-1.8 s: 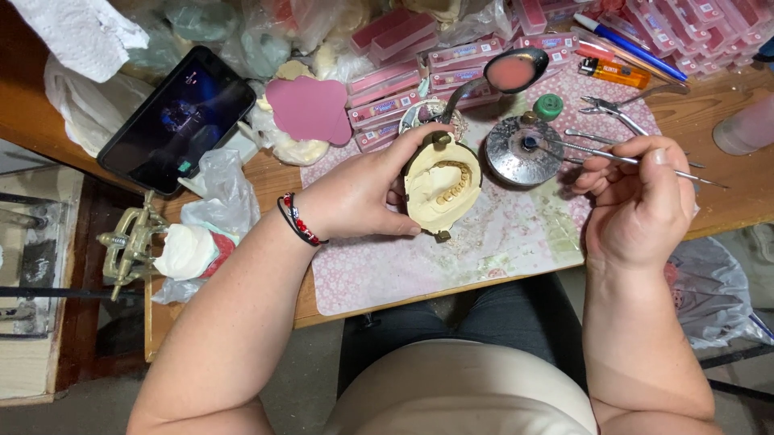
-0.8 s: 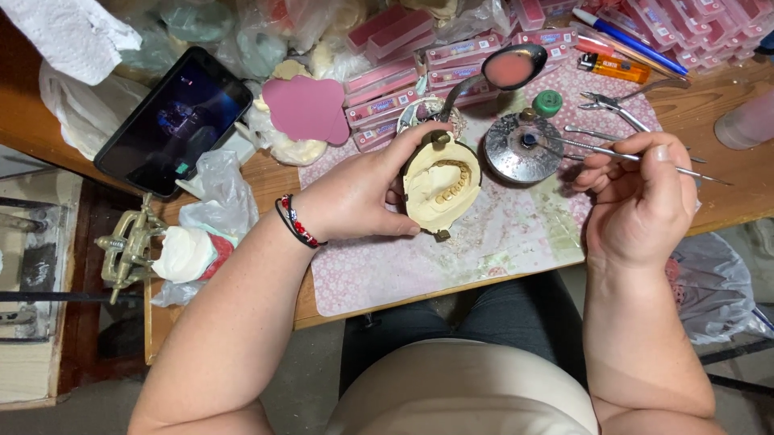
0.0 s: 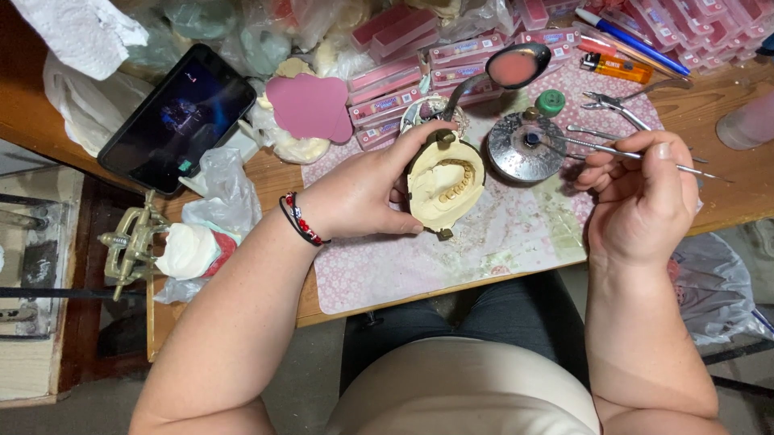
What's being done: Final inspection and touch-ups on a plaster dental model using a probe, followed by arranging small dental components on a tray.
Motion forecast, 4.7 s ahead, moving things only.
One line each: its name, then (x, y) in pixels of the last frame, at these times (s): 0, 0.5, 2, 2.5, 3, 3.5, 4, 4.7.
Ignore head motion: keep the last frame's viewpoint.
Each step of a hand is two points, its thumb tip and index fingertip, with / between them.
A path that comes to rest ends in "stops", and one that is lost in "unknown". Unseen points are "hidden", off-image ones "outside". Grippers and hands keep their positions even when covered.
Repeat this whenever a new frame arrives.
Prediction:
double-ended metal dental probe: (640, 157) (636, 158) (550, 228) (532, 233) (504, 247) (498, 218) (505, 222) (508, 202)
right hand: (659, 141)/(627, 147) (659, 142)/(627, 146) (570, 234)/(553, 226) (542, 235)/(528, 229) (499, 245)/(500, 246) (476, 208)/(482, 221) (479, 210)/(471, 230) (491, 194)/(474, 195)

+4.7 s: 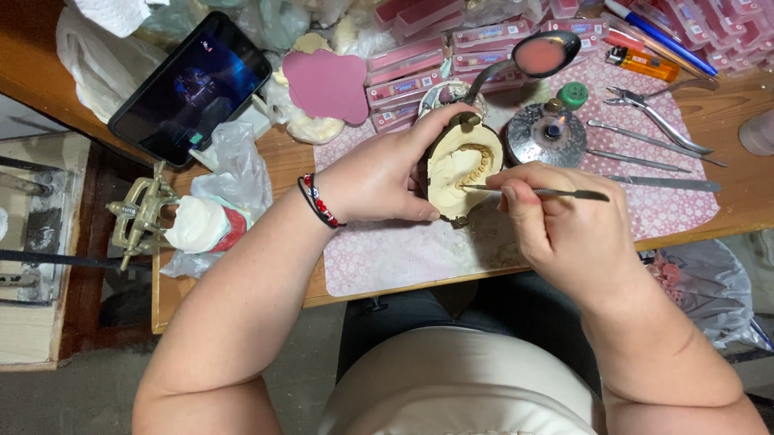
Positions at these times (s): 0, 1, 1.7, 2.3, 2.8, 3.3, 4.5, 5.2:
brass flask with plaster dental mold: (464, 168) (465, 171) (466, 174) (466, 173) (469, 173) (410, 156) outside outside
double-ended metal dental probe: (532, 191) (552, 215) (583, 214) (592, 224) outside hidden outside hidden
left hand: (437, 218)/(472, 110) (435, 219)/(475, 111) (433, 222)/(477, 116) (434, 220)/(478, 115) (437, 224)/(482, 117) (424, 247)/(360, 66) outside outside
right hand: (516, 181)/(496, 182) (547, 205)/(513, 196) (576, 206)/(543, 208) (580, 203)/(551, 207) (707, 209)/(716, 102) (691, 121)/(670, 108) outside outside

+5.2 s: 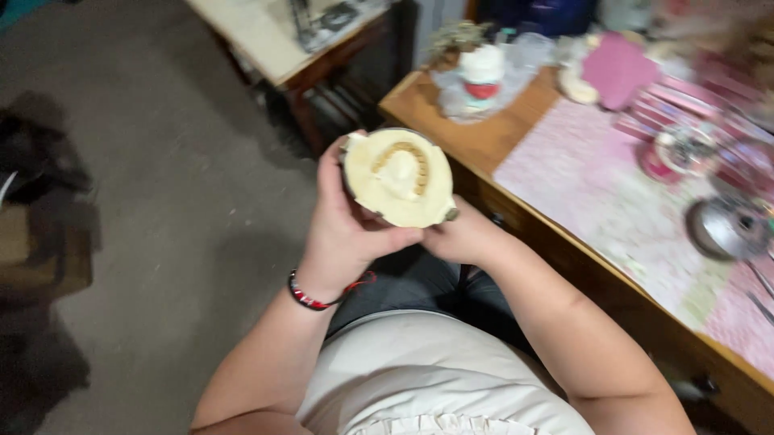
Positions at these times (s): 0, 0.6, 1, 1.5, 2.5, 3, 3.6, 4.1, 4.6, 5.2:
brass flask with plaster dental mold: (398, 178) (226, 122) outside outside outside outside outside stops
left hand: (419, 233)/(357, 137) (275, 157)/(198, 122) outside outside outside outside outside outside outside outside
right hand: (401, 225)/(383, 206) (285, 111)/(275, 117) outside/(2, 23) outside outside outside outside outside outside outside

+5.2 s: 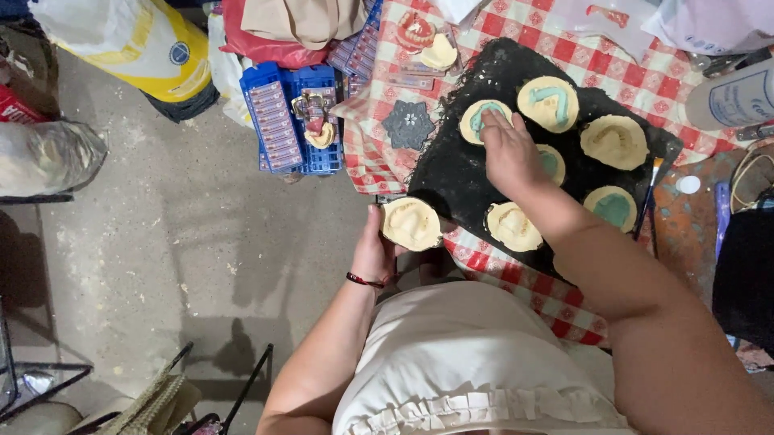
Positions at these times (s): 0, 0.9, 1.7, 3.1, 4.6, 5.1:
brass flask with plaster dental mold: (411, 225) (408, 231) (408, 235) (400, 241) (399, 239) (394, 244)
left hand: (374, 200)/(404, 203) (368, 213)/(391, 215) (370, 216)/(391, 217) (357, 222)/(395, 225) (357, 214)/(387, 217) (353, 224)/(382, 221)
right hand: (482, 144)/(485, 137) (490, 135)/(494, 117) (482, 134)/(481, 132) (514, 82)/(535, 95) (490, 131)/(487, 120) (518, 101)/(517, 103)

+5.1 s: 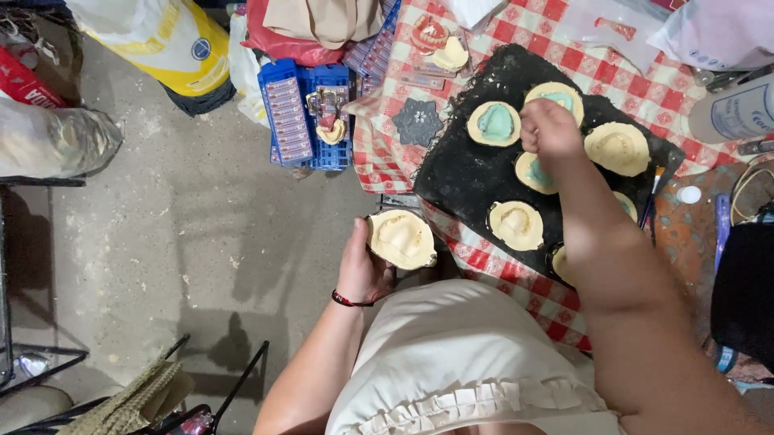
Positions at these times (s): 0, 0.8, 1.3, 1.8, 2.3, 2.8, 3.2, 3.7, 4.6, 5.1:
brass flask with plaster dental mold: (400, 239) (457, 215) (446, 216) (436, 210) (323, 283) outside outside outside outside outside
plaster mold with teal center: (493, 123) (494, 127) (496, 110) (496, 95) (449, 148) hidden hidden hidden hidden hidden
left hand: (362, 214)/(390, 214) (455, 181)/(454, 169) (436, 185)/(439, 175) (415, 181)/(428, 174) (270, 290)/(297, 255) outside outside outside outside outside
right hand: (527, 109)/(526, 111) (491, 162)/(509, 108) (496, 140)/(506, 100) (491, 133)/(505, 90) (433, 134)/(434, 135) outside outside outside outside outside

